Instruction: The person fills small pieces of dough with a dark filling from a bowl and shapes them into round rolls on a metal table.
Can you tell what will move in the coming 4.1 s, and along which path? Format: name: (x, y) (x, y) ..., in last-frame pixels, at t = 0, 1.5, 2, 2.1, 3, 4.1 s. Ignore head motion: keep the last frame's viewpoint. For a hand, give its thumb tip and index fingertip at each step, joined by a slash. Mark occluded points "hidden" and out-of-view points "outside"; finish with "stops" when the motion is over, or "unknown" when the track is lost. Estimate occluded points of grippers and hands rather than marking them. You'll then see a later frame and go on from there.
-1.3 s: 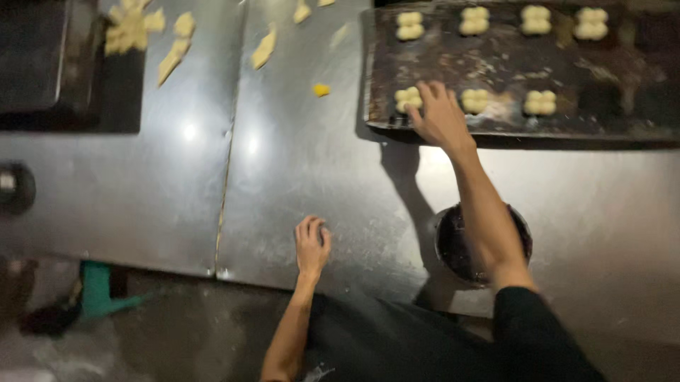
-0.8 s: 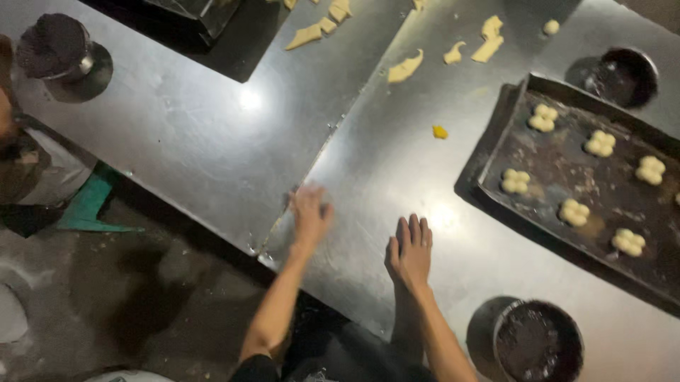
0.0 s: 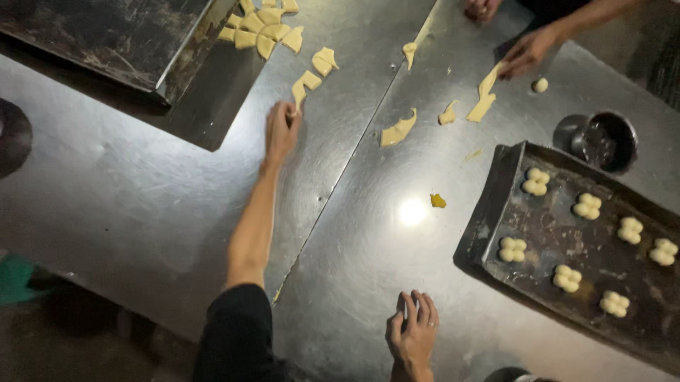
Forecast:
small dough piece: (299, 94) hidden (366, 348) (377, 346) (393, 324) (393, 324)
small dough piece: (311, 80) (311, 80) (311, 80) (311, 80) (314, 73) (262, 348)
flat triangular dough piece: (324, 60) (324, 60) (324, 60) (324, 60) (322, 63) outside
left hand: (299, 113)/(294, 115) (377, 371)/(375, 363) (380, 369)/(381, 358) (391, 365)/(392, 354) (332, 74)/(304, 50) outside
right hand: (401, 314)/(406, 296) outside outside outside unknown

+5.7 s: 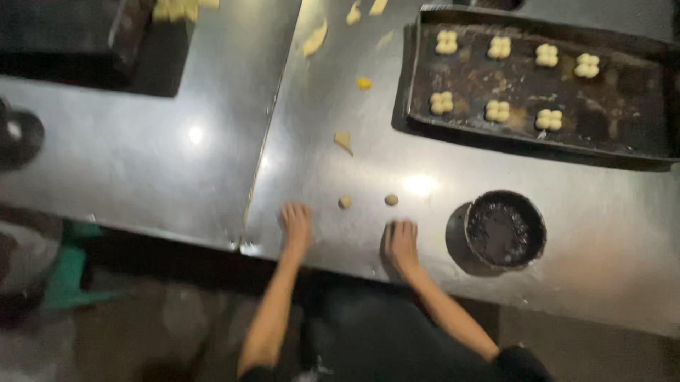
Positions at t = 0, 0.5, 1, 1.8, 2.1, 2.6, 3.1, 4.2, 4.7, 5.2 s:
small dough piece: (391, 199) (391, 199) (401, 192) (501, 226) (521, 226) (509, 225) (517, 220) (500, 220) (448, 199) (410, 197)
left hand: (307, 217)/(301, 209) (356, 179)/(355, 171) (386, 194)/(384, 189) (457, 230)/(460, 226) (467, 225)/(464, 224) (468, 225)/(469, 225) (457, 219)/(454, 216) (466, 223)/(469, 210) (424, 204)/(427, 187) (399, 203)/(402, 195)
right hand: (393, 229)/(396, 225) (367, 218)/(371, 205) (407, 215)/(406, 206) (483, 235)/(482, 226) (505, 235)/(502, 228) (493, 233)/(491, 229) (504, 228)/(501, 223) (491, 225)/(484, 218) (436, 215)/(438, 200) (409, 203)/(411, 193)

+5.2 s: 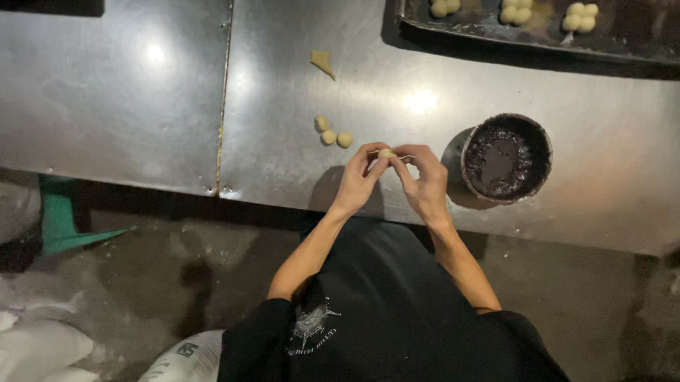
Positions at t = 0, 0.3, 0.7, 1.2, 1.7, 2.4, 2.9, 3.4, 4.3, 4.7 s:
small dough piece: (386, 156) (384, 141) (387, 139) (390, 137) (394, 134) (401, 145) stops
small dough piece: (344, 139) (344, 139) (344, 139) (350, 138) (356, 137) (466, 185) (474, 184) (472, 190) (424, 170) (398, 173)
left hand: (383, 158)/(387, 148) (353, 151)/(346, 129) (328, 155)/(325, 143) (344, 152)/(353, 137) (344, 141)/(357, 135) (447, 186)/(451, 179) (456, 181)/(458, 174) (454, 185)/(456, 175) (421, 182)/(426, 153) (399, 176)/(404, 163)
right hand: (392, 159)/(393, 147) (385, 162)/(380, 151) (369, 161)/(369, 151) (378, 159)/(377, 150) (392, 138)/(395, 128) (481, 193)/(477, 179) (488, 187)/(488, 180) (486, 191)/(480, 184) (432, 179)/(433, 168) (408, 179)/(407, 169)

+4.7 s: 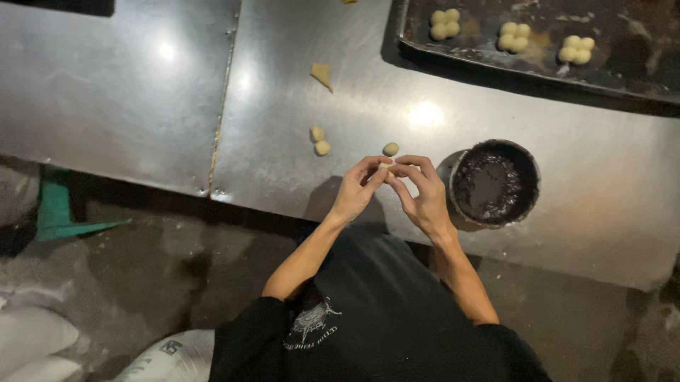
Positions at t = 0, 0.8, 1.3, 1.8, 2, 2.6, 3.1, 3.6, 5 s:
small dough piece: (386, 170) hidden hidden hidden (385, 170) (400, 151) stops
small dough piece: (322, 147) (322, 147) (322, 147) (333, 137) (350, 143) (399, 163) (468, 184) (466, 182) (388, 174)
left hand: (385, 172)/(392, 159) (307, 163)/(307, 153) (279, 162)/(281, 154) (333, 155)/(334, 142) (327, 150)/(336, 136) (401, 166)/(402, 158) (453, 187)/(460, 172) (451, 185)/(453, 164) (389, 171)/(393, 155)
right hand: (393, 173)/(393, 163) (342, 169)/(342, 163) (346, 168)/(344, 160) (372, 158)/(373, 153) (378, 172)/(384, 159) (410, 168)/(409, 156) (481, 189)/(482, 177) (481, 179)/(481, 172) (399, 176)/(402, 162)

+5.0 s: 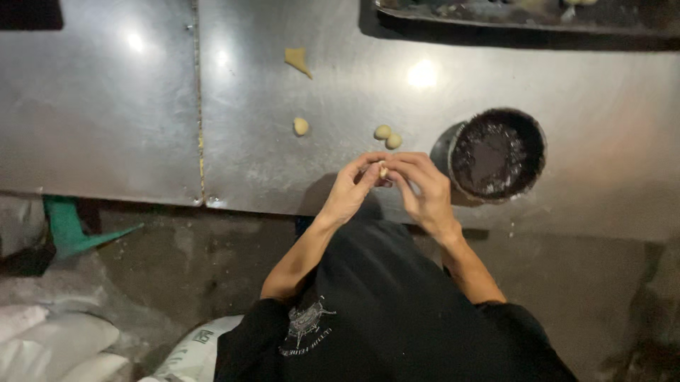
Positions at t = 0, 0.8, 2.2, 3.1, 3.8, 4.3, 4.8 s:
small dough piece: (382, 171) hidden hidden (410, 148) stops
small dough piece: (301, 126) (301, 126) (402, 151) (487, 164) (454, 163) (409, 162) (322, 142)
left hand: (380, 170)/(383, 152) (276, 182)/(276, 172) (397, 158)/(402, 144) (462, 168)/(465, 160) (452, 153)/(457, 140) (400, 172)/(411, 153) (316, 157)/(313, 138)
right hand: (389, 176)/(389, 163) (337, 152)/(334, 146) (402, 162)/(405, 141) (501, 174)/(499, 161) (481, 171)/(472, 161) (411, 166)/(416, 151) (331, 151)/(328, 143)

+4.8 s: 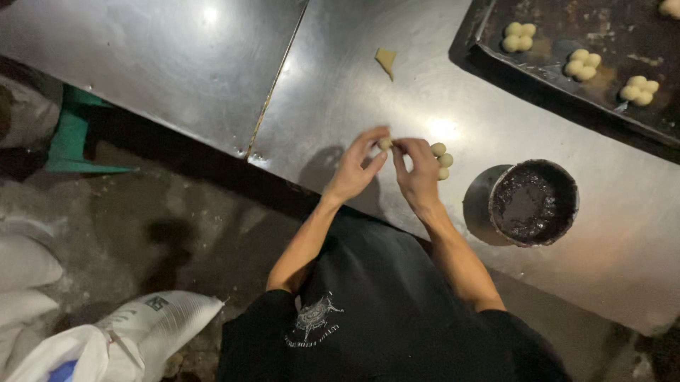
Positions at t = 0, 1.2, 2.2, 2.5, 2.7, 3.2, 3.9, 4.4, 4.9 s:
small dough piece: (438, 150) (438, 150) (438, 150) (438, 150) (445, 146) (420, 162) (414, 159) (638, 152) hidden
small dough piece: (445, 160) (445, 160) (445, 160) (445, 160) (451, 155) (427, 167) hidden hidden hidden
small dough piece: (442, 173) (442, 173) (451, 173) (450, 167) (448, 164) (426, 174) hidden hidden hidden
small dough piece: (385, 142) hidden (460, 153) (471, 150) (470, 146) (432, 163) hidden hidden hidden
left hand: (386, 154)/(389, 136) (308, 144)/(311, 138) (451, 161)/(459, 140) (456, 160)/(470, 139) (445, 160)/(475, 136) (426, 169)/(437, 144) (391, 168)/(393, 146) (397, 160)/(401, 152) (406, 148)/(410, 132)
right hand: (395, 153)/(397, 145) (377, 156)/(377, 151) (465, 177)/(482, 172) (464, 167)/(480, 164) (463, 166)/(489, 150) (430, 177)/(445, 149) (409, 171)/(426, 152) (664, 147)/(657, 141) outside

